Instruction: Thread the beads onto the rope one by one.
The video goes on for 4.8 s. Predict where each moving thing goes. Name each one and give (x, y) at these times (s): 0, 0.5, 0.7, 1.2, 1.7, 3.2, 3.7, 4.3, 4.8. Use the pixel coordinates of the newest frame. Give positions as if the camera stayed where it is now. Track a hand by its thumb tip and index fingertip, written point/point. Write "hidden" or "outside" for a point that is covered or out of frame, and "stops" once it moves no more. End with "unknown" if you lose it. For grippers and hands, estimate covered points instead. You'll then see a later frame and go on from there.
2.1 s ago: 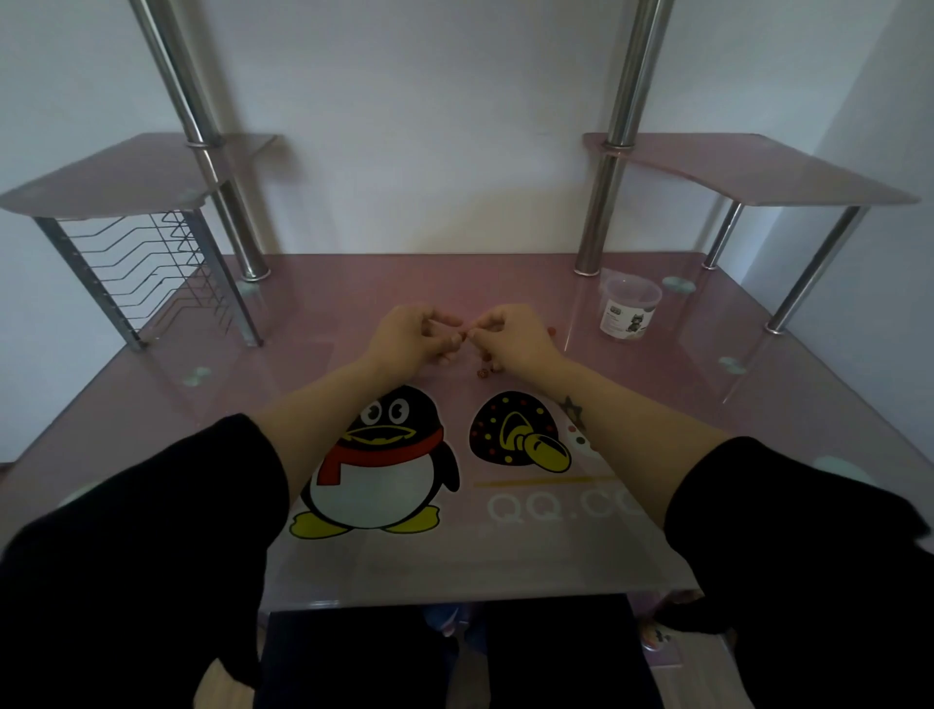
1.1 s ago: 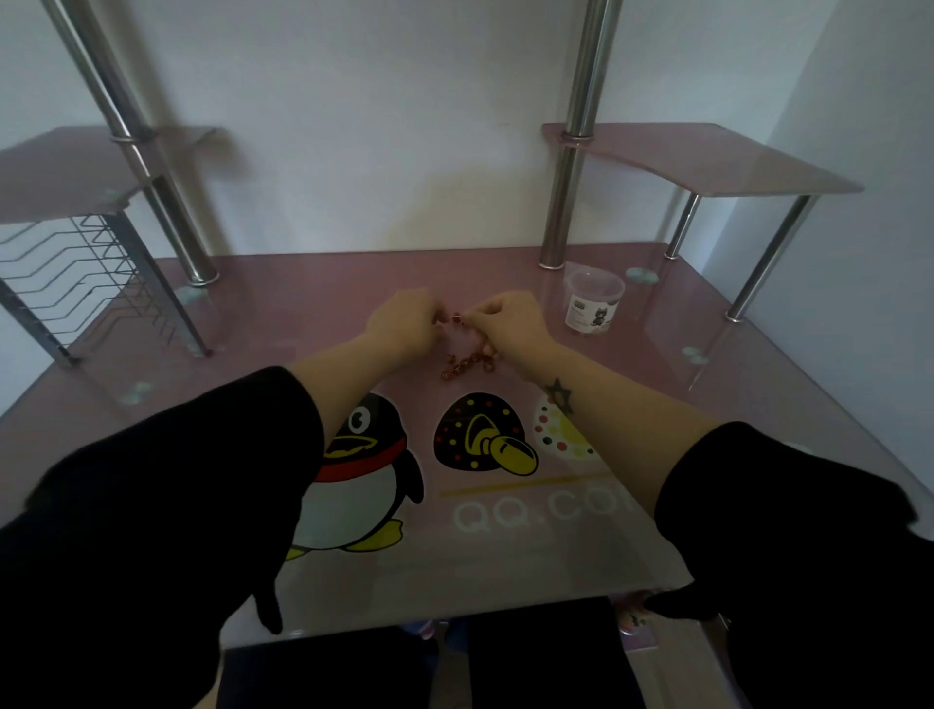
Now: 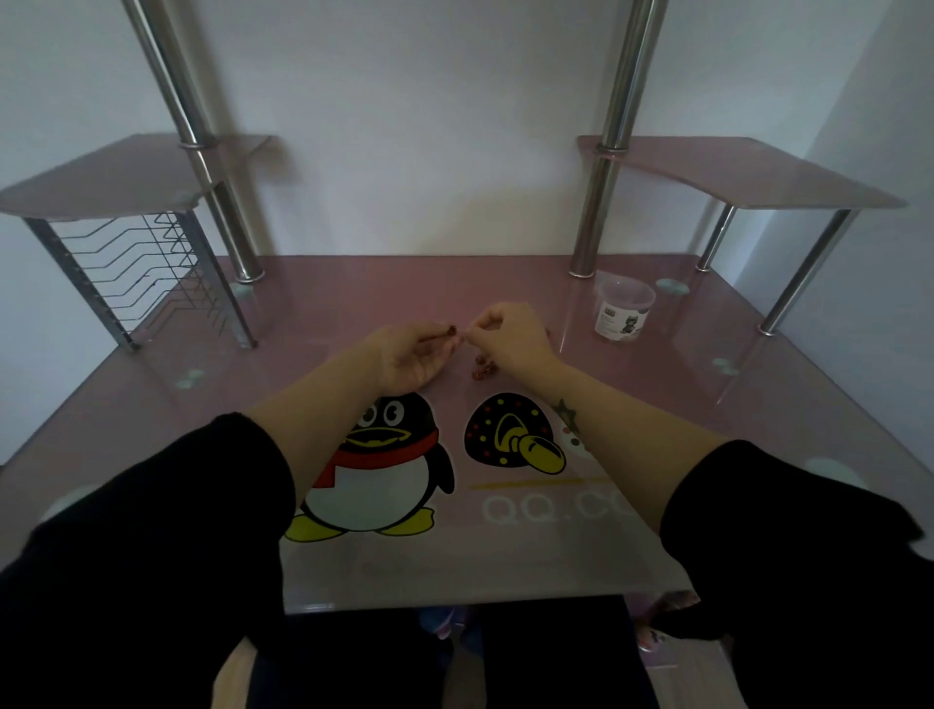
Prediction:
red-brown bead: (451, 330) (452, 333) (451, 332) (453, 331) (459, 335) (415, 343) hidden hidden hidden
left hand: (451, 330)/(457, 333) (452, 332)/(458, 335) (451, 332)/(457, 335) (452, 333)/(458, 334) (456, 335)/(459, 336) (429, 300)/(426, 303) (426, 340)/(424, 339) (448, 320)/(457, 331) (449, 320)/(457, 330)
right hand: (464, 331)/(469, 338) (465, 332)/(470, 341) (463, 332)/(469, 340) (466, 330)/(471, 340) (465, 332)/(465, 345) (459, 314)/(459, 322) (450, 327)/(451, 331) (475, 319)/(476, 324) (473, 319)/(474, 325)

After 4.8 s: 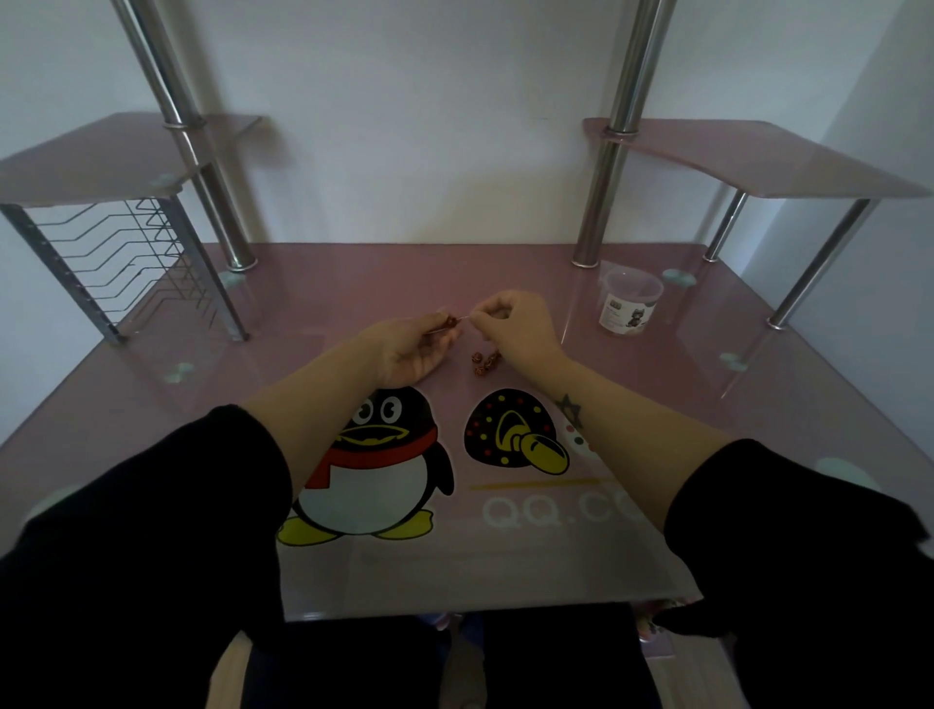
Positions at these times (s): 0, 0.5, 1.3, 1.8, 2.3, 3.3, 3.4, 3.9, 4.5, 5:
red-brown bead: (451, 322) (451, 321) (455, 324) (475, 338) hidden hidden hidden hidden hidden hidden
left hand: (449, 312)/(457, 323) (449, 312)/(457, 323) (456, 311)/(458, 326) (459, 279)/(457, 295) (479, 292)/(469, 305) (477, 321)/(475, 320) (473, 322)/(469, 325) (458, 317)/(467, 325) (459, 310)/(468, 325) (461, 309)/(469, 327)
right hand: (473, 312)/(474, 318) (467, 319)/(469, 325) (462, 323)/(462, 322) (487, 332)/(469, 309) (494, 308)/(496, 321) (498, 319)/(498, 331) (493, 318)/(493, 326) (483, 317)/(482, 322) (479, 315)/(480, 321) (476, 314)/(479, 324)

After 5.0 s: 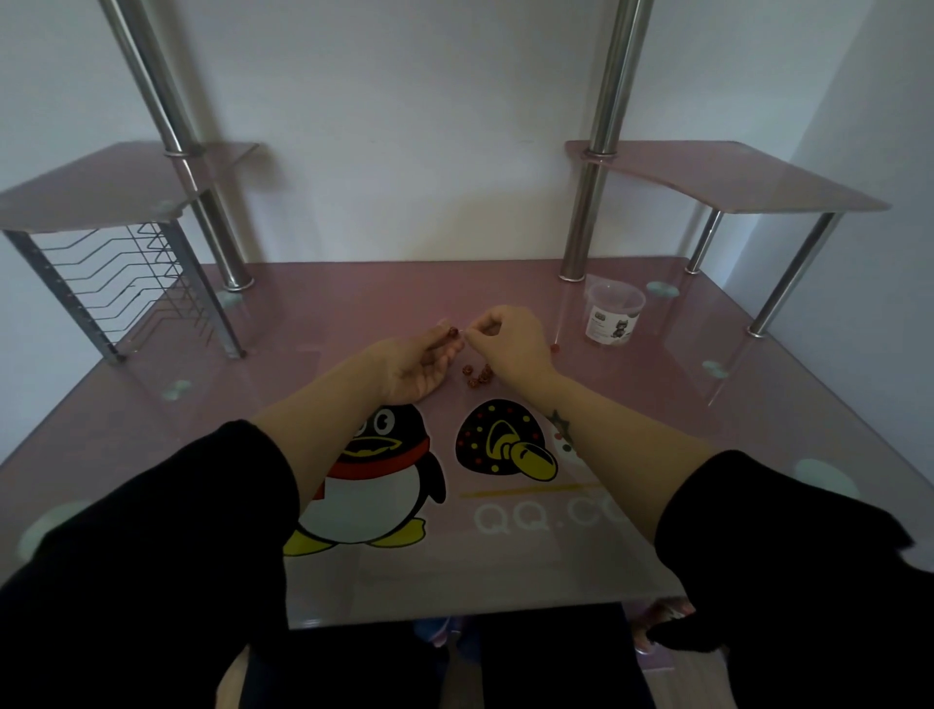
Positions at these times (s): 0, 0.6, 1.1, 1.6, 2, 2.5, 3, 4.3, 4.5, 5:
red-brown bead: (452, 332) (452, 331) (454, 332) (456, 335) (459, 336) (475, 334) (491, 331) hidden hidden hidden
left hand: (451, 323)/(459, 340) (448, 323)/(457, 341) (450, 323)/(459, 338) (455, 329)/(457, 340) (457, 327)/(461, 336) (454, 294)/(458, 310) (468, 310)/(465, 322) (452, 334)/(458, 335) stops
right hand: (466, 327)/(469, 336) (468, 332)/(470, 340) (466, 329)/(468, 337) (463, 332)/(460, 337) (465, 342)/(466, 336) (479, 340)/(472, 322) (499, 320)/(495, 333) (472, 325)/(474, 330) (472, 330)/(474, 334) (473, 335)/(477, 340)

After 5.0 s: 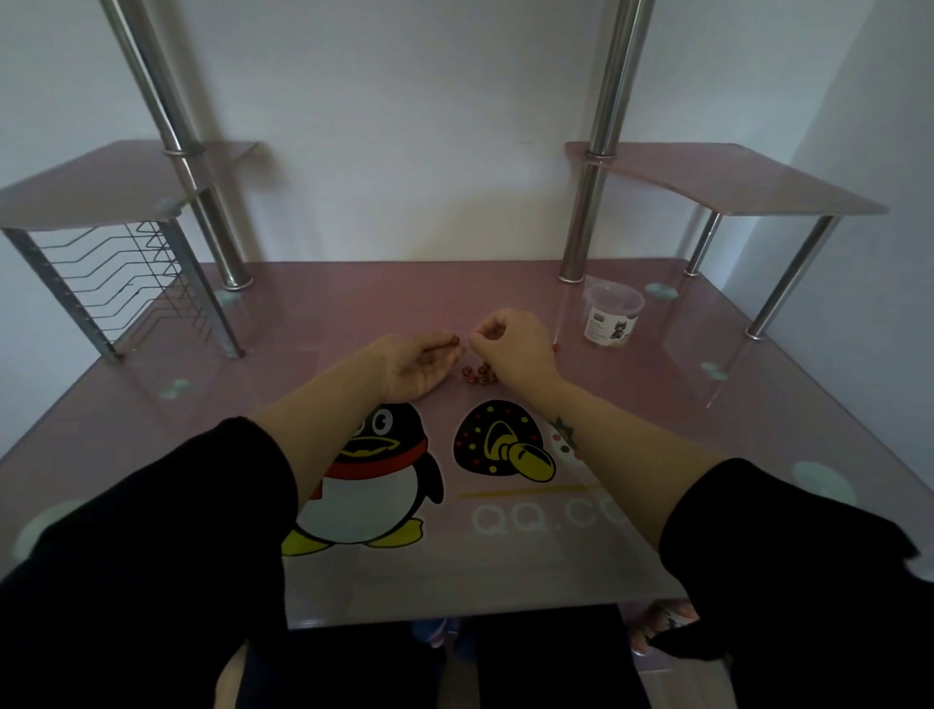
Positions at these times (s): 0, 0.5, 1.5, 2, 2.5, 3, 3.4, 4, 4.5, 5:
red-brown bead: (454, 341) (458, 342) (486, 347) (501, 349) hidden hidden hidden hidden hidden hidden
left hand: (454, 340)/(458, 342) (458, 341)/(461, 344) (474, 290)/(477, 303) (487, 313)/(483, 320) (516, 360)/(503, 365) (486, 361)/(473, 366) (454, 329)/(460, 336) (453, 335)/(458, 338) (459, 338)/(462, 342) (463, 339)/(467, 344)
right hand: (472, 335)/(475, 341) (465, 337)/(462, 346) (505, 334)/(478, 313) (504, 323)/(503, 330) (514, 339)/(519, 357) (495, 338)/(497, 351) (471, 339)/(478, 349) (470, 338)/(476, 347) (469, 339)/(475, 351) (465, 342)/(465, 340)

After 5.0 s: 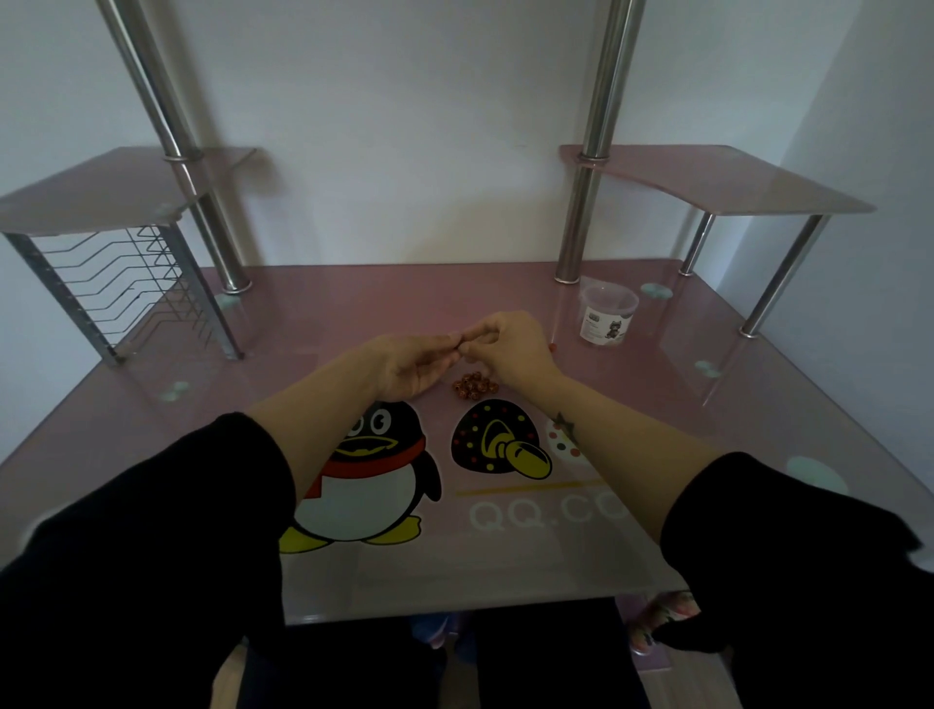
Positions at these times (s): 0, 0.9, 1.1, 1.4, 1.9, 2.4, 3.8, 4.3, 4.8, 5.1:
red-brown bead: (460, 341) (495, 348) (496, 348) hidden hidden hidden hidden hidden hidden hidden
left hand: (460, 340)/(464, 344) (457, 323)/(455, 322) (469, 333)/(469, 328) (506, 349)/(506, 348) (468, 345)/(469, 347) (444, 333)/(450, 336) stops
right hand: (462, 342)/(462, 341) (500, 324)/(498, 329) (507, 326)/(504, 333) (510, 327)/(510, 334) (486, 330)/(488, 337) (462, 335)/(468, 341) (461, 342)/(466, 349) stops

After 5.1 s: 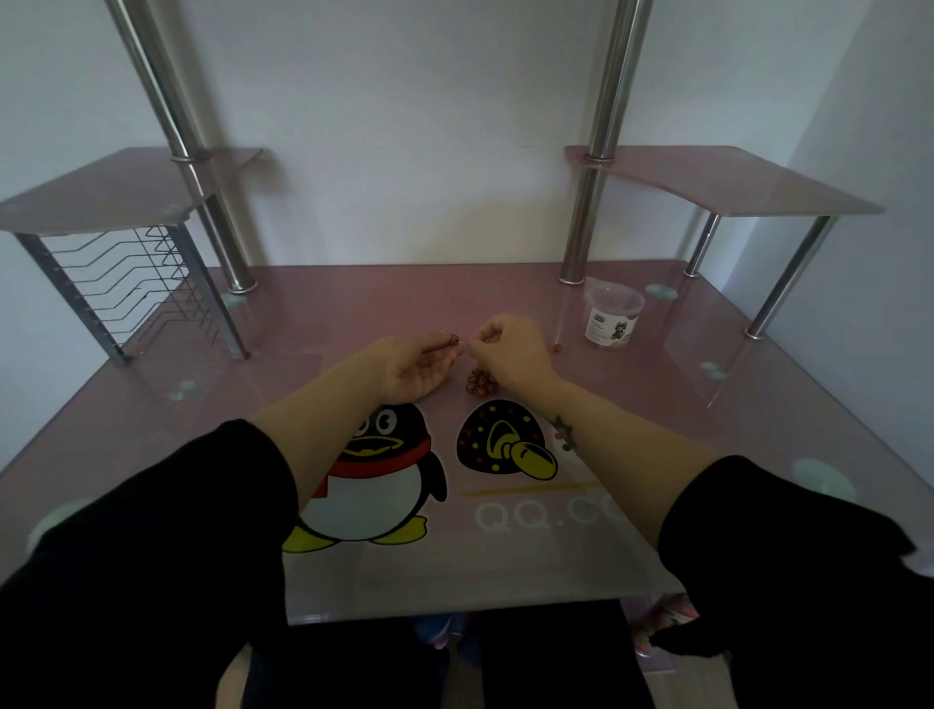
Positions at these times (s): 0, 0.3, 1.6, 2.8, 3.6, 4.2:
red-brown bead: (454, 339) (454, 340) (454, 340) (457, 344) (474, 354) (453, 355)
left hand: (452, 338)/(457, 343) (452, 339)/(457, 342) (452, 338)/(457, 344) (455, 343)/(460, 345) (449, 307)/(455, 319) (460, 304)/(462, 317)
right hand: (467, 342)/(473, 351) (467, 342)/(471, 350) (466, 344)/(475, 352) (462, 344)/(464, 354) (489, 342)/(480, 337) (524, 347)/(516, 344)

